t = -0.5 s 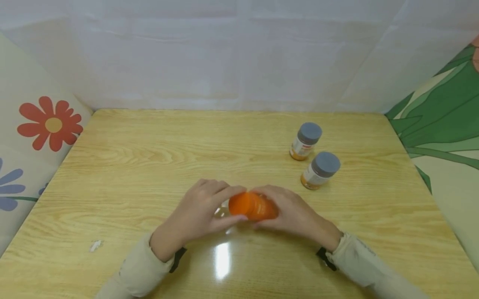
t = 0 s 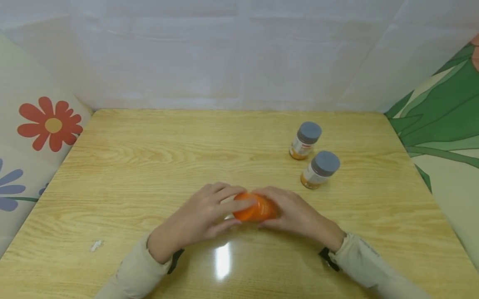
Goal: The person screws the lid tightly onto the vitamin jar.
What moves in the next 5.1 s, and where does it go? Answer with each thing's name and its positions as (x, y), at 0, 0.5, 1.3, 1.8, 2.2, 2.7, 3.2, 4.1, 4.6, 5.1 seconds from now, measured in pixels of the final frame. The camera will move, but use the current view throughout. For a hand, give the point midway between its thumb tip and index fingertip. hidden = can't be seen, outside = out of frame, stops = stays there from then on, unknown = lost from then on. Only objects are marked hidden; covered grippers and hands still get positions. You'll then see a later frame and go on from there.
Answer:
left hand: (249, 216) (250, 215) (253, 215) (250, 217) (249, 207) (249, 215) (252, 214) (248, 216) (251, 210) (250, 212)

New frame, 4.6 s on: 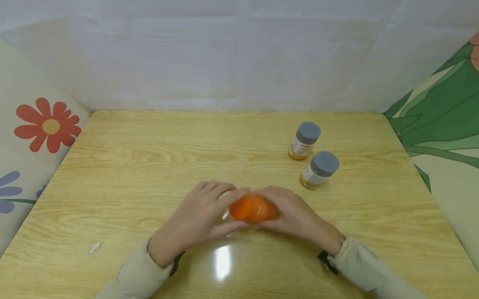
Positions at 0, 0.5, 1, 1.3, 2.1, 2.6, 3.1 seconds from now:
orange vitamin jar: (261, 208) (262, 208) (262, 208) (260, 206) (252, 187) (249, 172) (247, 163)
orange jar lid: (239, 208) (241, 206) (243, 204) (244, 202) (250, 174) (249, 159) (247, 149)
left hand: (250, 211) (249, 213) (247, 216) (250, 214) (247, 195) (243, 178) (242, 170)
right hand: (255, 213) (255, 212) (256, 209) (256, 206) (249, 186) (247, 171) (246, 160)

